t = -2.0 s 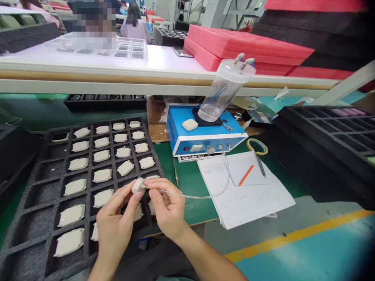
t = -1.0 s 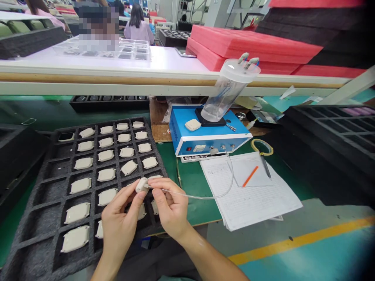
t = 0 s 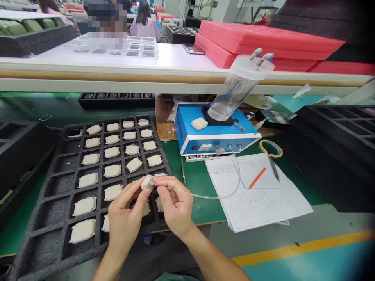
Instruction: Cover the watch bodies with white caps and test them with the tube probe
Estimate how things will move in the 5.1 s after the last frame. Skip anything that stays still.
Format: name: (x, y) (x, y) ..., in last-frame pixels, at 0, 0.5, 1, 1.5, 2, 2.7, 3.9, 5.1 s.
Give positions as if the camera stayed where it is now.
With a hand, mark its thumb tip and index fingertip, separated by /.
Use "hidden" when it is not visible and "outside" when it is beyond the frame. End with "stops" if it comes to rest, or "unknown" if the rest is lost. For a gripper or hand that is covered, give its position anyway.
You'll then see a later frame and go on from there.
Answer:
white-capped watch body: (147, 182) (148, 183) (147, 182) (144, 183) (52, 264) (44, 253) stops
white-capped watch body: (74, 133) (74, 133) (74, 133) (74, 133) (74, 133) (74, 140) (140, 186) (141, 183)
clear tube probe: (212, 197) (213, 200) (211, 197) (209, 198) (201, 207) (211, 206) (210, 202) (208, 196)
left hand: (149, 189)/(148, 178) (150, 190)/(149, 179) (150, 187)/(147, 178) (149, 188)/(148, 179) (41, 263)/(64, 247) (79, 143)/(84, 137) (147, 190)/(138, 179) (147, 188)/(136, 177)
right hand: (160, 186)/(154, 184) (160, 188)/(154, 187) (160, 186)/(153, 185) (160, 187)/(153, 186) (162, 195)/(159, 193) (158, 192)/(156, 189) (162, 189)/(156, 186) (160, 186)/(154, 183)

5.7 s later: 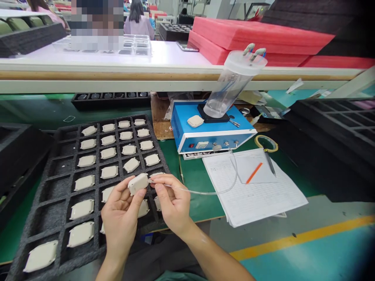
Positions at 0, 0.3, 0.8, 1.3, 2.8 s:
white-capped watch body: (138, 183) (138, 184) (133, 191) (137, 184) (137, 184)

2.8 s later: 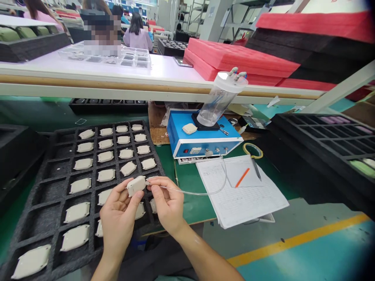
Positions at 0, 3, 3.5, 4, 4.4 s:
white-capped watch body: (137, 186) hidden (47, 234) stops
clear tube probe: (199, 194) (216, 218) (216, 218) (216, 218) hidden
pair of white-capped watch bodies: hidden hidden hidden (78, 184) (72, 172)

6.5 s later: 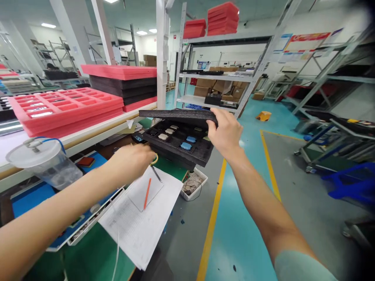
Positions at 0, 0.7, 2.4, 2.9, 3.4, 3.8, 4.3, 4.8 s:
black foam tray: (179, 117) (191, 96) hidden hidden hidden hidden hidden hidden
handful of white watch bodies: (166, 133) (171, 128) (175, 121) (86, 204) hidden outside hidden hidden
left hand: (151, 151)/(156, 152) (166, 133)/(170, 129) (175, 126)/(178, 123) unknown
right hand: (211, 120)/(210, 108) (223, 97)/(225, 82) unknown

